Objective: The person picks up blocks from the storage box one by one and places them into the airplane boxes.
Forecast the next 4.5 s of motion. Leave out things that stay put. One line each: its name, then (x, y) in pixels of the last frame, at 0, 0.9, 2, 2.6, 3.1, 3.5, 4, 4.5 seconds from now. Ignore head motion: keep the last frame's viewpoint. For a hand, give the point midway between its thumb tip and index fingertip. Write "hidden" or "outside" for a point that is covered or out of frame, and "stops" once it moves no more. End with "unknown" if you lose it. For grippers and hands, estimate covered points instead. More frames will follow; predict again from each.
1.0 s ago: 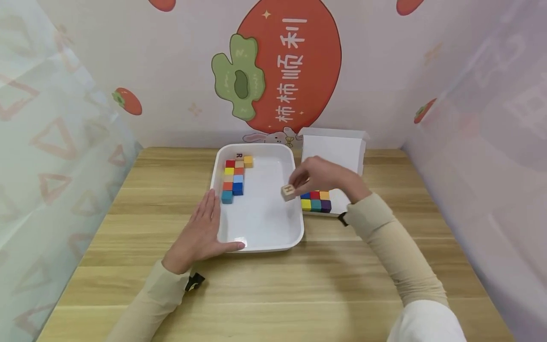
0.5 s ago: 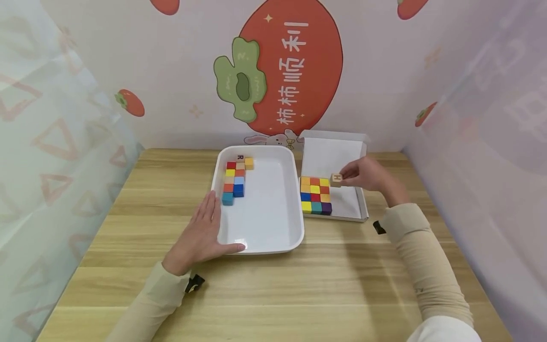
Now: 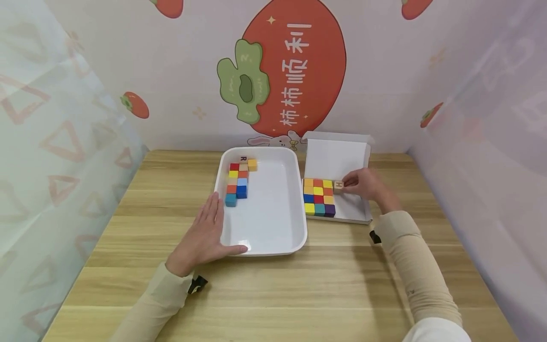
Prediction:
dark blue block: (242, 191) (242, 191) (242, 191) (242, 191) (242, 191) (242, 191) (246, 191) (276, 178)
right hand: (343, 188) (340, 187) (282, 167) (248, 186) (244, 192) (241, 194) (246, 191) (279, 181)

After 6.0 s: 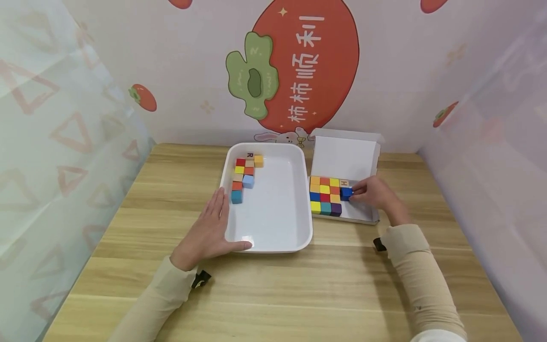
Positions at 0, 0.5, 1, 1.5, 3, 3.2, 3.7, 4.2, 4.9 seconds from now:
light blue block: (248, 181) (248, 181) (248, 181) (248, 181) (268, 164) (285, 163) (331, 181) (352, 196) (347, 201)
right hand: (352, 195) (348, 188) (291, 173) (260, 178) (270, 166) (287, 165) (335, 184) (356, 199) (351, 204)

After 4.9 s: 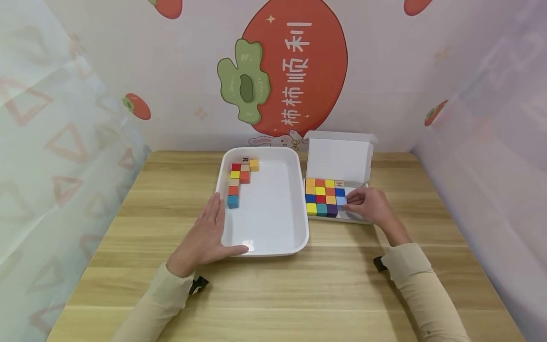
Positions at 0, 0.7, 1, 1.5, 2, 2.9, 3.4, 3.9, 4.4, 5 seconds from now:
teal block: (232, 201) (232, 201) (232, 201) (232, 201) (232, 202) (256, 191) (309, 194) (344, 202) (343, 210) (341, 211)
right hand: (346, 205) (310, 188) (270, 185) (240, 198) (233, 204) (258, 193) (313, 197) (349, 206) (349, 214) (347, 212)

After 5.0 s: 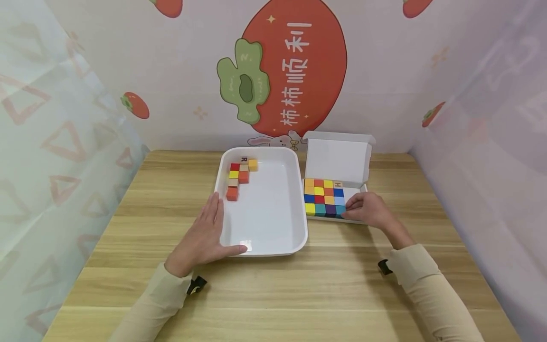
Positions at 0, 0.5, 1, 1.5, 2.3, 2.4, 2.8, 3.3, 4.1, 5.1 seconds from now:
orange-red block: (232, 194) (232, 194) (232, 194) (232, 195) (239, 184) (244, 182) (286, 181) (350, 179) (347, 187) (347, 187)
right hand: (346, 212) (316, 186) (255, 180) (234, 195) (239, 186) (246, 184) (289, 182) (354, 181) (353, 189) (320, 172)

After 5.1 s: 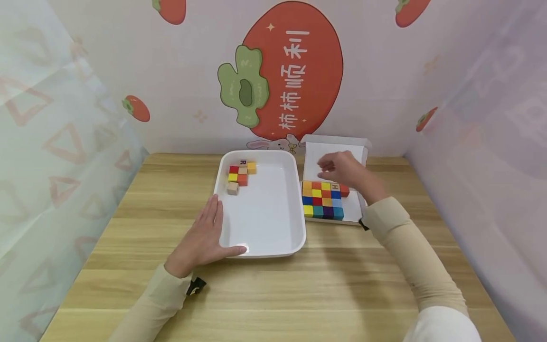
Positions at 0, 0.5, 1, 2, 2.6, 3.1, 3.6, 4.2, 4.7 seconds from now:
plain wooden block: (232, 188) (232, 188) (232, 189) (250, 177) (315, 185) (349, 191) (346, 196) stops
right hand: (317, 174) (256, 181) (236, 192) (252, 179) (318, 186) (354, 193) (350, 199) (346, 191) (286, 180)

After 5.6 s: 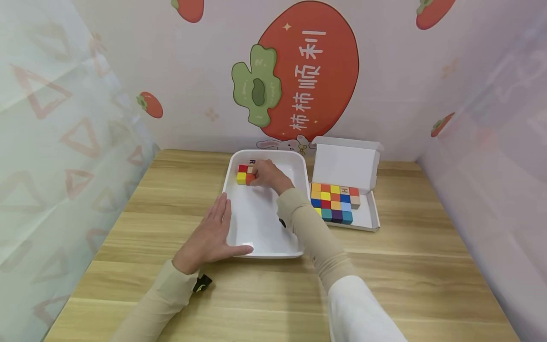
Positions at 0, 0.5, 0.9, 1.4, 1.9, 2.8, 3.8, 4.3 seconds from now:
orange-red block: (250, 179) (250, 181) (253, 175) (291, 178) (355, 191) (358, 209) stops
right hand: (249, 182) (248, 184) (254, 177) (292, 182) (359, 196) (360, 213) (297, 179) (269, 167)

